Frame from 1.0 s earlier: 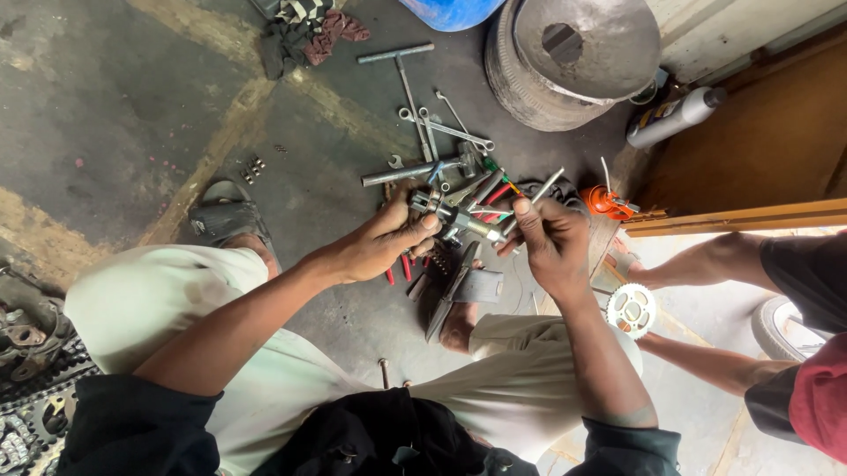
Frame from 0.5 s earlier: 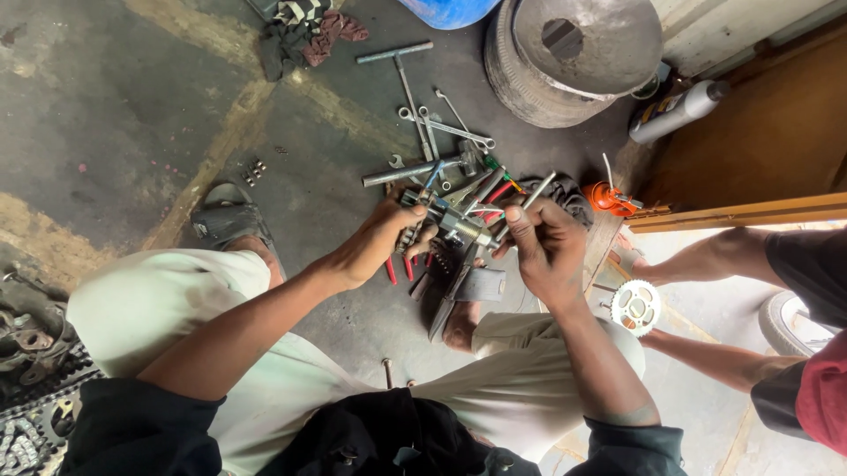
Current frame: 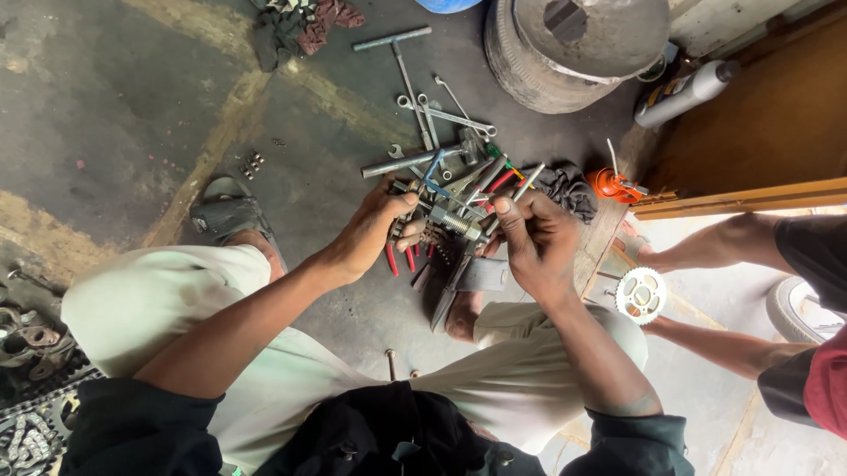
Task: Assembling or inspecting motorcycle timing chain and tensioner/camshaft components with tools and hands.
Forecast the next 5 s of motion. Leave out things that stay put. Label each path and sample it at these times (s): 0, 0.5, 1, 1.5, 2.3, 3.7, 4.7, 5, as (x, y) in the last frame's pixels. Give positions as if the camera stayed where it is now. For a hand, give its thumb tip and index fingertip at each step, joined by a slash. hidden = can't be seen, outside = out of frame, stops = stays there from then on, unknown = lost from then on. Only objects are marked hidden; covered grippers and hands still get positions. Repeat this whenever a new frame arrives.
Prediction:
metal chain breaker tool: (445, 216) (453, 215) (451, 219) (446, 219) (438, 251) (446, 209) (439, 196) (440, 196)
motorcycle roller chain: (408, 227) (416, 209) (414, 211) (408, 216) (403, 233) (406, 205) (400, 191) (400, 189)
left hand: (413, 198)/(412, 199) (428, 215)/(428, 213) (440, 242)/(422, 223) (446, 243)/(440, 235) (436, 278)/(428, 269) (468, 236)/(425, 193) (452, 220)/(423, 182) (451, 221)/(425, 185)
right hand: (503, 205)/(504, 227) (510, 188)/(501, 211) (503, 190)/(489, 205) (503, 185)/(487, 193) (472, 292)/(486, 227) (493, 246)/(472, 219) (482, 235)/(456, 215) (484, 235)/(462, 222)

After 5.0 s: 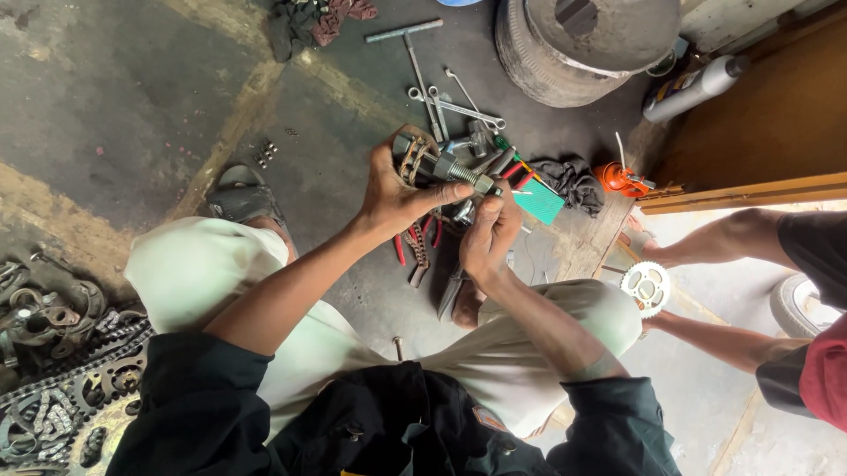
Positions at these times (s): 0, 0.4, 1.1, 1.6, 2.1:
metal chain breaker tool: (451, 169) (472, 168) (420, 122) (425, 107) (429, 126)
motorcycle roller chain: (413, 161) (427, 202) (397, 189) (377, 129) (402, 146)
left hand: (463, 192)/(437, 159) (429, 131)/(476, 178) (378, 139)/(401, 153) (432, 173)/(421, 119) (424, 142)/(409, 130)
right hand: (495, 207)/(472, 198) (530, 187)/(499, 194) (394, 280)/(394, 278) (380, 246)/(389, 239) (416, 266)/(415, 271)

